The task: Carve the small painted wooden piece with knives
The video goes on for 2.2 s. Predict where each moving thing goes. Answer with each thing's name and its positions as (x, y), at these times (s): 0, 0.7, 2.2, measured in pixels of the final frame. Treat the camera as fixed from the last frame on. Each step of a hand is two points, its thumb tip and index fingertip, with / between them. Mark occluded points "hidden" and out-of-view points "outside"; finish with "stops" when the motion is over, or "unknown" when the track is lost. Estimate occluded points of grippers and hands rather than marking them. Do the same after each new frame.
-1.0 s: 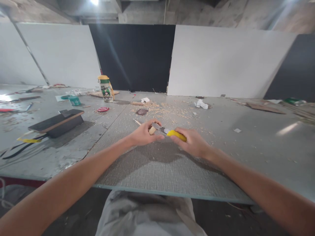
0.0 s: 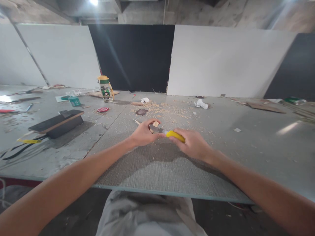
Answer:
small painted wooden piece: (155, 126) (151, 127) (150, 135)
left hand: (167, 135)/(161, 125) (164, 129)/(160, 126) (156, 126)/(160, 127)

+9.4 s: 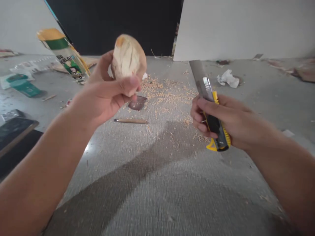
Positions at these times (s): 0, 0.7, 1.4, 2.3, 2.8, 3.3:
small painted wooden piece: (129, 60) (158, 94) (147, 95) (155, 97) (156, 94) (156, 98)
yellow utility knife: (212, 111) (182, 42) (182, 89) (165, 98) (169, 89) (170, 99)
left hand: (146, 85)/(133, 57) (165, 105)/(171, 82) (160, 104)/(152, 82) (164, 113)/(162, 90) (166, 102)/(158, 89) (164, 112)/(161, 93)
right hand: (196, 98)/(200, 115) (175, 75)/(184, 86) (179, 102)/(177, 104) (169, 111)/(164, 106) (171, 105)/(166, 100) (170, 111)/(170, 108)

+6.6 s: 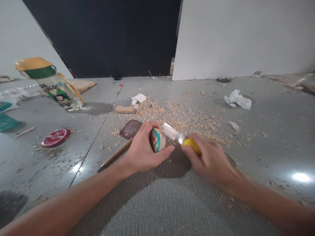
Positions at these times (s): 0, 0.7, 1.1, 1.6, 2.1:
small painted wooden piece: (157, 140) (169, 143) (168, 146) (167, 147) (167, 149)
yellow utility knife: (186, 142) (199, 137) (202, 140) (210, 175) (204, 179)
left hand: (174, 150)/(161, 132) (172, 144)/(170, 136) (174, 146)/(178, 143) (176, 155)/(176, 150) (179, 159)/(180, 155)
right hand: (184, 144)/(188, 146) (182, 141)/(189, 149) (190, 130)/(188, 140) (198, 156)/(189, 178) (189, 162)/(194, 198)

